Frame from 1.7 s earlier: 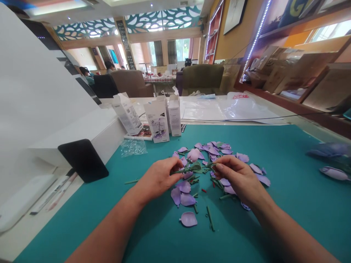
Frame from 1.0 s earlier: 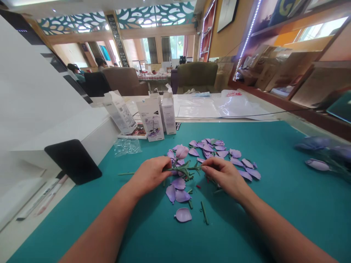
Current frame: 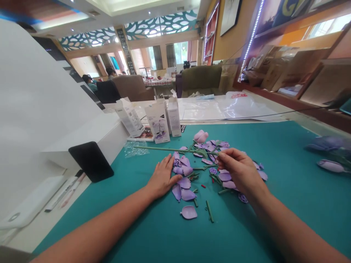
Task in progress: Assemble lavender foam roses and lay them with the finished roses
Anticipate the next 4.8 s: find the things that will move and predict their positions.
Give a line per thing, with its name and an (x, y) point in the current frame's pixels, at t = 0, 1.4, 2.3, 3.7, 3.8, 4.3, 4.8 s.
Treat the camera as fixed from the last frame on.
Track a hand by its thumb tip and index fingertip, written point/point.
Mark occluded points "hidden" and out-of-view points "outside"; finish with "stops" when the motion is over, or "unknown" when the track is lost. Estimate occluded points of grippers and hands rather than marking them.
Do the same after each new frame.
long green stem with lavender bud: (178, 150) (188, 144) (183, 153) (154, 181) (154, 181) (151, 183) (151, 183)
pile of lavender petals and green stalks: (203, 168) (220, 166) (212, 166) (214, 161) stops
left hand: (183, 176)/(175, 158) (226, 196)/(217, 162) (205, 165)/(195, 155) (183, 173)/(182, 178) (181, 172)/(181, 176) (180, 175)/(181, 178) (182, 180)/(182, 177)
right hand: (218, 153)/(220, 156) (232, 149)/(231, 152) (226, 152)/(225, 156) (193, 173)/(194, 174) (214, 157)/(210, 157) (247, 147)/(243, 149) (251, 153)/(245, 153)

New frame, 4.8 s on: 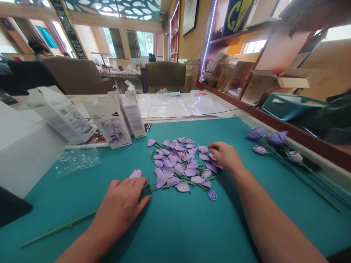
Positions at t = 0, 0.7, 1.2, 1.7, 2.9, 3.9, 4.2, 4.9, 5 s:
long green stem with lavender bud: (98, 212) (98, 211) (99, 207) (97, 209) (92, 201) (88, 201) stops
purple wheel-shaped flower base: (212, 196) (212, 196) (212, 196) (212, 196) (212, 196) (172, 203) (167, 199) (156, 190) (156, 189)
left hand: (145, 194)/(145, 189) (148, 190)/(143, 200) (143, 191)/(142, 195) (140, 190)/(140, 193) (131, 181)/(132, 184) (169, 210)/(172, 209) (163, 200)/(159, 205) (160, 186)/(159, 184) (159, 186)/(159, 183)
right hand: (211, 149)/(207, 149) (210, 151)/(206, 152) (194, 171)/(192, 172) (191, 169)/(190, 174) (202, 168)/(199, 172) (175, 209)/(176, 207) (173, 190)/(178, 191) (219, 158)/(217, 157) (219, 158)/(217, 158)

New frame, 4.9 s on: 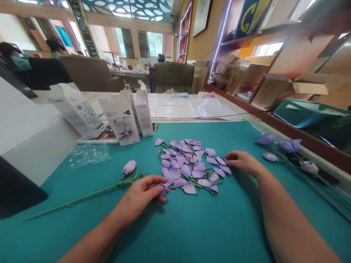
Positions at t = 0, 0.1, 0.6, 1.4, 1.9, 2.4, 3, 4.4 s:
small purple connector piece: (225, 160) (226, 160) (194, 160) (164, 181) (162, 184) hidden hidden hidden
left hand: (168, 185)/(167, 183) (168, 186)/(167, 183) (164, 187)/(167, 178) (164, 184)/(167, 177) (161, 185)/(166, 179) (164, 193)/(170, 183) stops
right hand: (226, 162)/(224, 161) (227, 162)/(225, 162) (195, 160)/(198, 163) (168, 188)/(164, 183) (164, 189)/(160, 185) (164, 190)/(164, 191) (167, 188)/(169, 192) (167, 188)/(169, 194)

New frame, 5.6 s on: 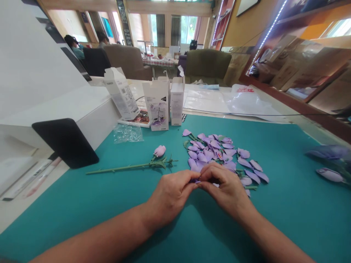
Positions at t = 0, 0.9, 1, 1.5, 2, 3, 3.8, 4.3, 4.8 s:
long green stem with lavender bud: (135, 167) (135, 167) (135, 167) (133, 170) (136, 166) (136, 173) (136, 179) (136, 185) (132, 180)
purple wheel-shaped flower base: (197, 181) (197, 180) (201, 172) (198, 169) (185, 158) (186, 157) (185, 157) (185, 158) (182, 154)
left hand: (198, 185)/(206, 179) (190, 173)/(191, 162) (177, 156)/(179, 150) (174, 172)/(168, 160) (165, 164)/(166, 162) (172, 162)/(172, 163) (172, 162)/(172, 165) (174, 163)/(173, 167) (172, 161)/(170, 163)
right hand: (198, 180)/(203, 186) (199, 182)/(193, 175) (200, 177)/(197, 169) (195, 174)/(196, 167) (183, 164)/(184, 157) (185, 159)/(184, 154) (185, 156)/(187, 157) (185, 157)/(186, 158) (196, 149)/(194, 149)

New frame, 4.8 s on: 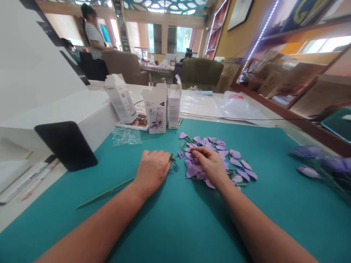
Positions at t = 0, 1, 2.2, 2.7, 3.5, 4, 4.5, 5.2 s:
long green stem with lavender bud: (133, 179) (135, 173) (137, 168) (134, 165) stops
purple wheel-shaped flower base: (180, 155) (178, 159) (177, 159) (173, 154) stops
lavender petal: hidden hidden hidden (216, 153) (215, 155) (221, 155) (234, 145) (237, 143)
left hand: (170, 161)/(169, 163) (166, 164)/(174, 160) (177, 166)/(176, 157) (169, 159)/(170, 153) (199, 162)/(204, 159) (220, 156)/(221, 158) (207, 150)/(205, 152) (209, 146)/(210, 147)
right hand: (193, 150)/(191, 150) (233, 154)/(229, 153) (216, 159)/(211, 155) (219, 155)/(215, 156) (218, 154)/(216, 156) (220, 153)/(222, 158) (235, 142)/(235, 146) (238, 142)/(238, 144)

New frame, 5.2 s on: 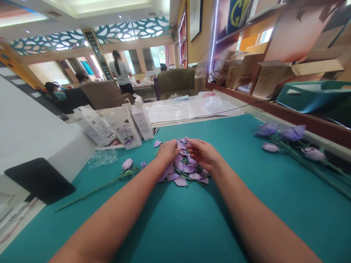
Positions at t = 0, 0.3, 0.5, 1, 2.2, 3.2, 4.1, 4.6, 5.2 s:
lavender petal: (186, 141) (185, 144) (181, 146) (167, 157) (166, 160) (167, 163) (168, 162) (167, 166) (165, 164)
lavender petal: (179, 145) (179, 145) (174, 149) (164, 158) (164, 161) (165, 166) stops
left hand: (177, 149)/(178, 149) (176, 149)/(178, 145) (171, 151)/(171, 149) (165, 163)/(161, 163) (166, 167)/(165, 163) (167, 173)/(167, 174) (168, 168)/(168, 178) (165, 168)/(168, 163) (165, 169)/(166, 167)
right hand: (186, 140)/(188, 142) (185, 142)/(187, 143) (180, 145)/(181, 145) (163, 159)/(166, 160) (163, 162)/(165, 157) (165, 168)/(165, 163) (162, 168)/(165, 163) (167, 169)/(167, 170) (164, 165)/(168, 165)

